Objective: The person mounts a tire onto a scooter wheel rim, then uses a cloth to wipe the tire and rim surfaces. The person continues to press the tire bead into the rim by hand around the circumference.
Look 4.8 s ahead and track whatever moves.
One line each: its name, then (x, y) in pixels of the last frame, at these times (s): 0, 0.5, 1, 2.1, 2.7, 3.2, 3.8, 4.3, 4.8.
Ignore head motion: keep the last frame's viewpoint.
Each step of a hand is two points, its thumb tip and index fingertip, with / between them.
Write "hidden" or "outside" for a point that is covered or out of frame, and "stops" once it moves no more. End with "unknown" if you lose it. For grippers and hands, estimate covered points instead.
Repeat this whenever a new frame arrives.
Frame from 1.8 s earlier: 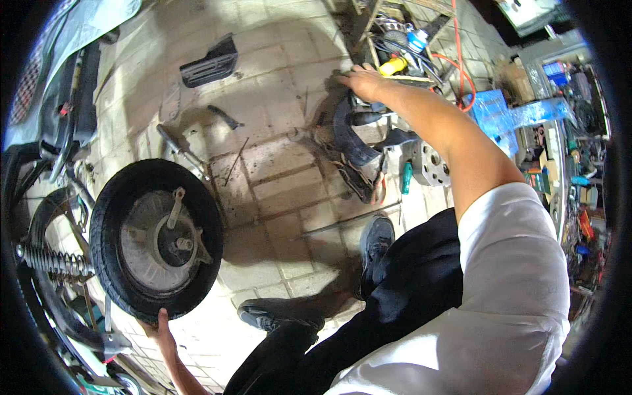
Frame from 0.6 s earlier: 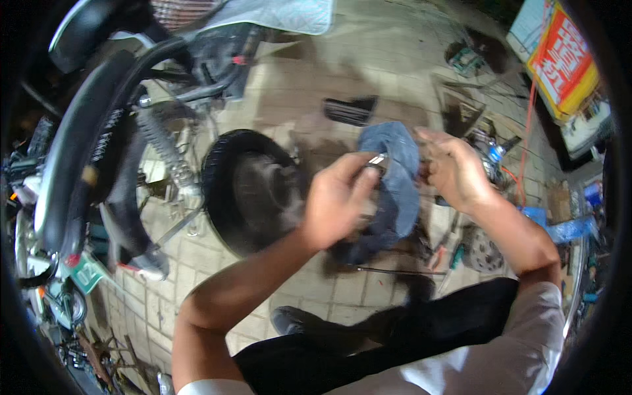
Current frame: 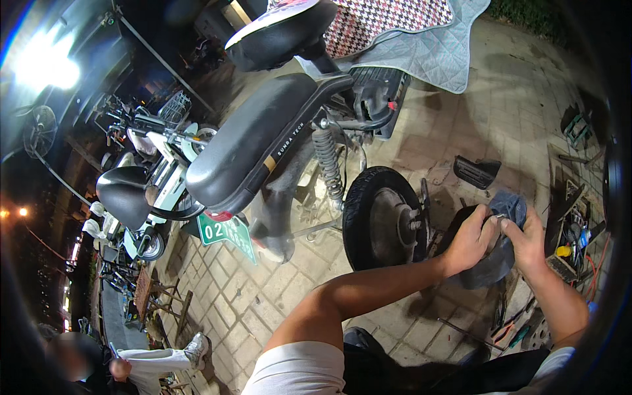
scooter wheel with black tire: (387, 222) (387, 222) (387, 222) (387, 222) (387, 222) (387, 222) (385, 228) (388, 235) (395, 248)
gray rubber inner tube: (494, 240) (498, 245) (499, 249) (494, 271) (534, 269) (506, 260) (531, 245) (489, 258) (457, 215)
left hand: (496, 213)/(492, 220) (497, 211)/(499, 215) (496, 211)/(496, 218) (493, 222)/(493, 225) (509, 214)/(505, 209) (517, 235)/(512, 226) (351, 224)/(335, 221) (365, 267)/(347, 241) (358, 288)/(349, 266)
right hand: (505, 222)/(507, 211) (506, 227)/(509, 216) (510, 227)/(514, 214) (514, 236)/(518, 225) (557, 242)/(554, 229) (521, 243)/(523, 231) (560, 207)/(542, 213) (506, 208)/(495, 215) (430, 174)/(428, 181)

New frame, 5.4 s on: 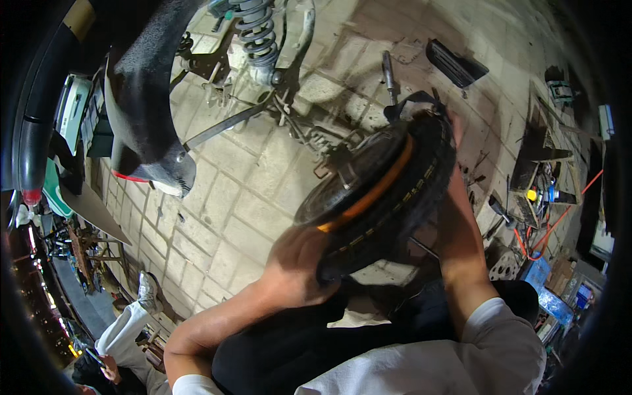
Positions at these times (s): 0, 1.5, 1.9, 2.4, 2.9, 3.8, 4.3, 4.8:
scooter wheel with black tire: (375, 193) (402, 174) (406, 168) (399, 169) (377, 203) (335, 233) (341, 199) (369, 157)
gray rubber inner tube: (420, 107) (470, 166) (479, 155) (479, 154) (465, 162) (425, 177) (451, 160) (466, 166)
left hand: (335, 275)/(331, 232) (335, 209)/(349, 181) (333, 212)/(346, 182) (348, 193)/(349, 166) (333, 235)/(336, 213) (282, 249)/(268, 233) (296, 226)/(299, 215) (363, 188)/(343, 140)
right hand: (449, 106)/(430, 107) (473, 180)/(481, 128) (502, 133)/(496, 99) (486, 148)/(490, 105) (492, 140)/(476, 119) (437, 176)/(421, 162) (431, 135)/(432, 128) (493, 145)/(482, 134)

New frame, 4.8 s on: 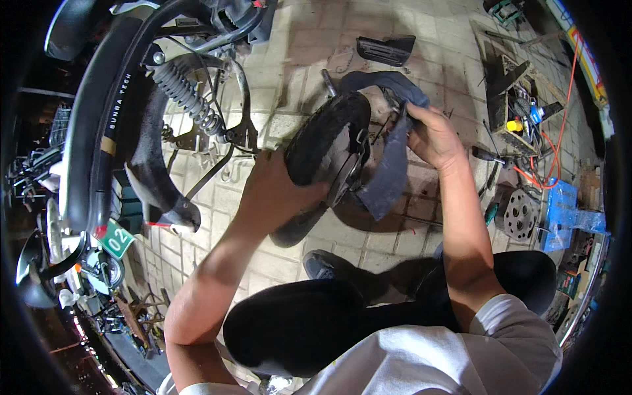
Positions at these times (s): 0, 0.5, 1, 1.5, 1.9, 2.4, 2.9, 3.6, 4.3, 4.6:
scooter wheel with black tire: (324, 163) (324, 161) (334, 161) (327, 180) (325, 173) (319, 151) (320, 153) (316, 155) stops
gray rubber inner tube: (390, 133) (454, 166) (405, 182) (405, 182) (405, 182) (405, 182) (415, 156) (401, 210) (329, 198) (327, 193)
left hand: (311, 187)/(287, 159) (301, 170)/(289, 159) (312, 175)/(291, 159) (313, 199)/(299, 179) (308, 196)/(294, 188) (289, 172)/(286, 159) (297, 168)/(290, 158) (296, 159)/(292, 152) (299, 153)/(297, 149) (303, 149)/(296, 145)
right hand: (411, 103)/(399, 99) (486, 132)/(468, 129) (354, 124)/(348, 66) (339, 171)/(316, 156) (330, 161)/(310, 153) (377, 176)/(382, 173) (395, 165)/(389, 172) (385, 187)/(378, 166) (335, 155)/(347, 150) (335, 144)/(344, 148)

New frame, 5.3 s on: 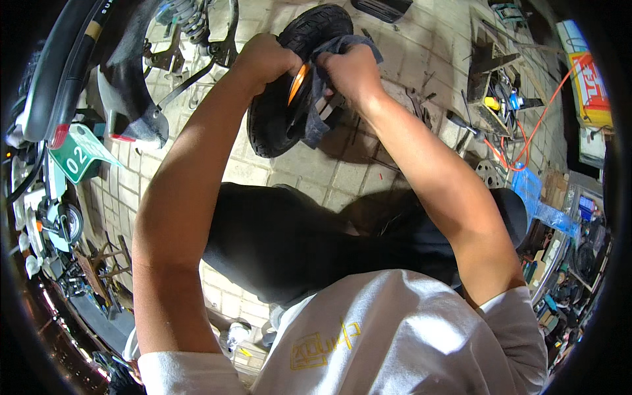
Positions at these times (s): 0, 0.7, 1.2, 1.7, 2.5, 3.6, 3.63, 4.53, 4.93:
scooter wheel with black tire: (298, 81) (307, 83) (310, 84) (313, 83) (309, 80) (285, 73) (286, 71) (287, 74) (281, 77)
gray rubber inner tube: (331, 84) (333, 87) (344, 79) (346, 80) (336, 87) (313, 65) (314, 63) (314, 64) (301, 70)
left hand: (294, 69)/(285, 66) (311, 71)/(295, 71) (313, 75)/(298, 68) (313, 80)/(304, 73) (298, 83)/(282, 66) (266, 63)/(231, 25) (267, 62)/(232, 24) (265, 72)/(221, 42) (254, 83)/(222, 53)
right hand: (317, 58)/(323, 70) (326, 61)/(325, 74) (326, 60)/(334, 73) (324, 68)/(331, 79) (311, 73)/(313, 78) (245, 152)/(253, 137) (245, 151)/(254, 136) (240, 111)/(238, 128) (248, 94)/(244, 130)

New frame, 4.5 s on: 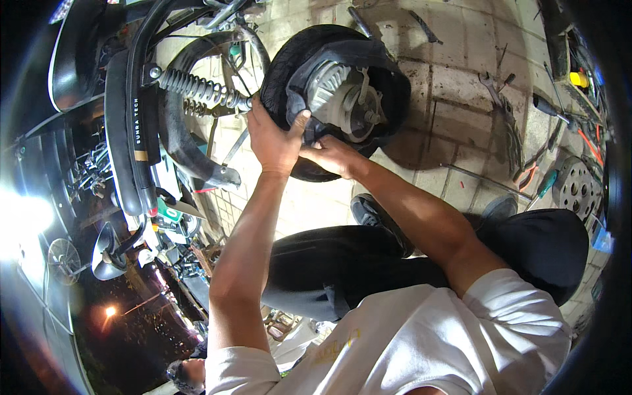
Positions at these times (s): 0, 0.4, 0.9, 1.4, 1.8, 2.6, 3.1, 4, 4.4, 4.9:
gray rubber inner tube: (346, 91) (343, 91) (339, 94) (339, 97) (341, 93) (331, 127) (336, 161) (359, 142) stops
long metal tire lever: (484, 179) (484, 179) (484, 179) (484, 179) (484, 179) (484, 179) (484, 179) (433, 99) (400, 62) (395, 95)
left hand: (303, 111)/(254, 95) (296, 124)/(264, 99) (303, 131)/(263, 114) (304, 131)/(267, 109) (304, 126)/(261, 100) (307, 107)/(271, 94) (291, 138)/(258, 112) (307, 122)/(266, 94) (315, 117)/(270, 88) (314, 114)/(268, 86)
right hand: (295, 148)/(303, 158) (301, 129)/(311, 156) (297, 140)/(304, 158) (297, 167)/(301, 169) (300, 163)/(307, 167) (352, 171)/(350, 165) (539, 135)/(541, 130) (458, 116)/(460, 110) (411, 61)/(408, 60) (398, 111)/(405, 106)

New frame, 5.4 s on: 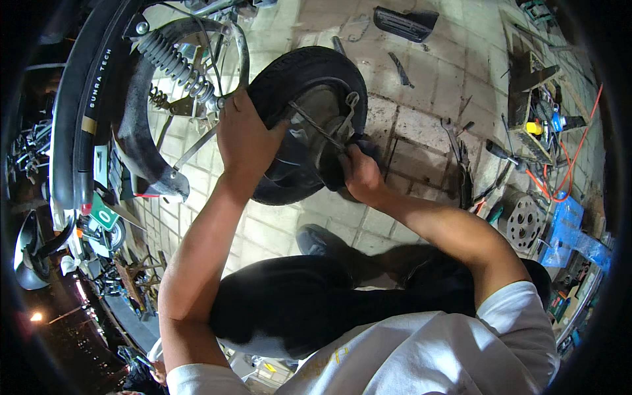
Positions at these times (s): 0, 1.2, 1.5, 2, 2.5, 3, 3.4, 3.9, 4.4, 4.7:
gray rubber inner tube: (321, 163) (321, 163) (321, 163) (311, 134) (326, 143) (339, 133) (343, 129) (348, 133) (338, 141) (338, 139)
long metal tire lever: (336, 141) (425, 141) (441, 146) stops
left hand: (282, 120)/(243, 87) (267, 128)/(223, 113) (270, 122)/(230, 99) (269, 146)/(239, 98) (243, 104)/(261, 107) (274, 120)/(285, 107) (273, 109)/(288, 103) (261, 113)/(278, 106) (256, 93)/(260, 80) (257, 90)/(259, 79)
right hand: (342, 157)/(346, 154) (411, 147)/(411, 143) (341, 190)/(347, 181) (276, 188)/(288, 165) (265, 215)/(295, 169) (286, 181)/(292, 166) (317, 127)/(292, 135) (318, 133)/(295, 134) (309, 166)/(316, 146) (300, 160)/(299, 150)

